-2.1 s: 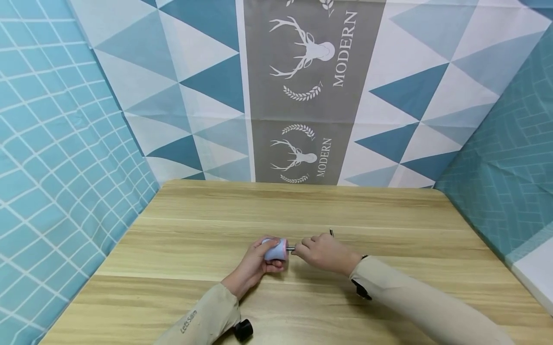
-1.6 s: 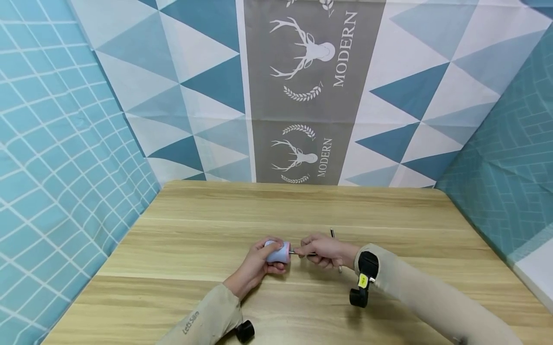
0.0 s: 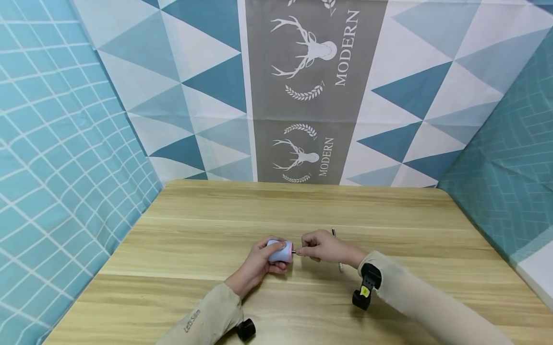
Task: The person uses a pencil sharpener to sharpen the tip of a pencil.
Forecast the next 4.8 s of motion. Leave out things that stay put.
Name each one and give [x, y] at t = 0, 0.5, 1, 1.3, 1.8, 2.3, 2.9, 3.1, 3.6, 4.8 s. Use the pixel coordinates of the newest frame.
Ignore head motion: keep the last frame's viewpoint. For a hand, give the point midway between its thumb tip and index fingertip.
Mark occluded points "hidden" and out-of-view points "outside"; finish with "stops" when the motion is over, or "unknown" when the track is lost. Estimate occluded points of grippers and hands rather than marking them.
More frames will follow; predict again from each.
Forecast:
green pencil: [307, 253] [308, 255] [315, 254] [321, 250] [353, 217] [365, 229] [364, 239] stops
right hand: [299, 256] [300, 259] [311, 259] [316, 253] [346, 214] [360, 224] [357, 236] [357, 237] [357, 237] [331, 252]

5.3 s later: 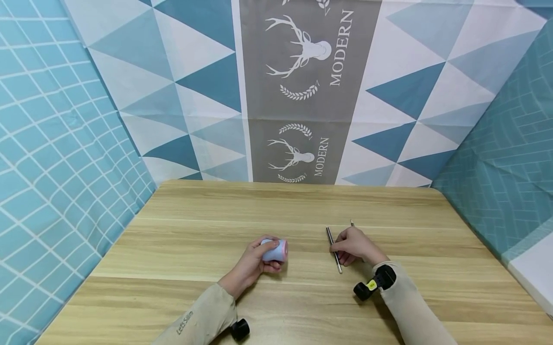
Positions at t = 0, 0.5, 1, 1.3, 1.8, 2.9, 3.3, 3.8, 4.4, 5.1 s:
black striped pencil: [334, 249] [333, 236] [317, 243] [312, 246] [305, 250] [305, 251] [305, 251] [307, 256] [305, 248] [306, 253]
right hand: [328, 253] [327, 239] [316, 247] [312, 250] [299, 255] [294, 253] [296, 257] [296, 260] [298, 252] [295, 256]

